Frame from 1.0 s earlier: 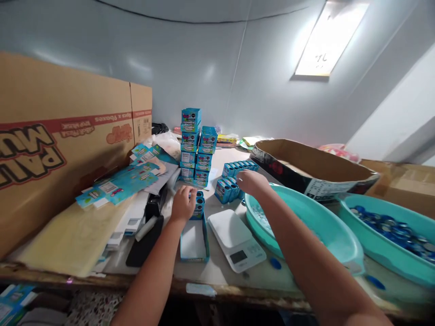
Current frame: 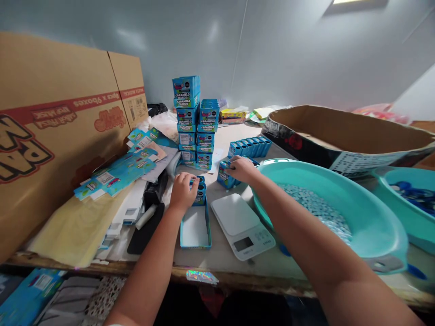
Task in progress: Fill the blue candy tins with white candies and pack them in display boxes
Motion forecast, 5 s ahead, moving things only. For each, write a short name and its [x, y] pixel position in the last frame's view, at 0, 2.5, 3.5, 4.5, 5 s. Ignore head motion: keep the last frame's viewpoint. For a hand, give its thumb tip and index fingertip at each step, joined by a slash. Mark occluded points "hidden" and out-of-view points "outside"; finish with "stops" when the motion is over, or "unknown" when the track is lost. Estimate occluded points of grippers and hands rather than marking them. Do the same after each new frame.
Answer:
blue candy tin: [227, 176] [236, 200] stops
right hand: [224, 170]/[227, 172] [235, 188]/[233, 183] [235, 191]/[231, 180] [242, 167]/[236, 167] [240, 167]/[235, 168]

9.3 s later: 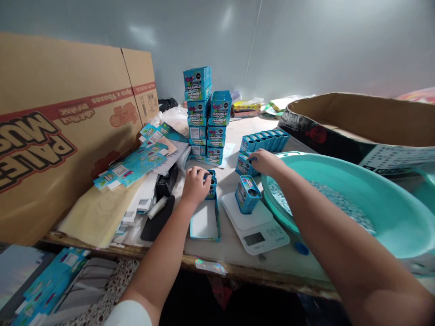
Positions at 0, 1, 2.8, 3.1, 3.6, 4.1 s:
blue candy tin: [247, 195] [247, 195] [277, 185] [294, 182] [269, 159] [256, 175]
right hand: [254, 162]/[246, 160] [252, 162]/[246, 160] [297, 161]/[292, 169] [300, 166]/[302, 171] [264, 138]/[267, 145] [247, 155]/[248, 156]

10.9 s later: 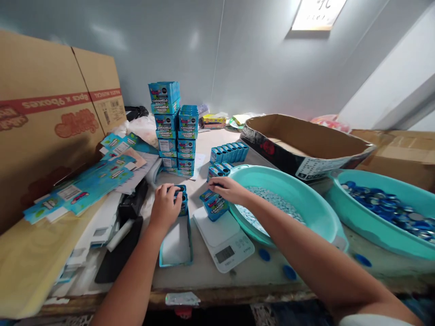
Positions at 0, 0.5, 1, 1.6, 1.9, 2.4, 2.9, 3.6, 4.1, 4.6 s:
right hand: [210, 187]/[210, 191] [210, 189]/[209, 192] [210, 188]/[210, 193] [203, 191]/[209, 195] [203, 191]/[209, 195] [203, 190]/[209, 194] [204, 191]/[209, 197] [206, 191]/[209, 193] [205, 191]/[210, 195] [211, 215]/[201, 200]

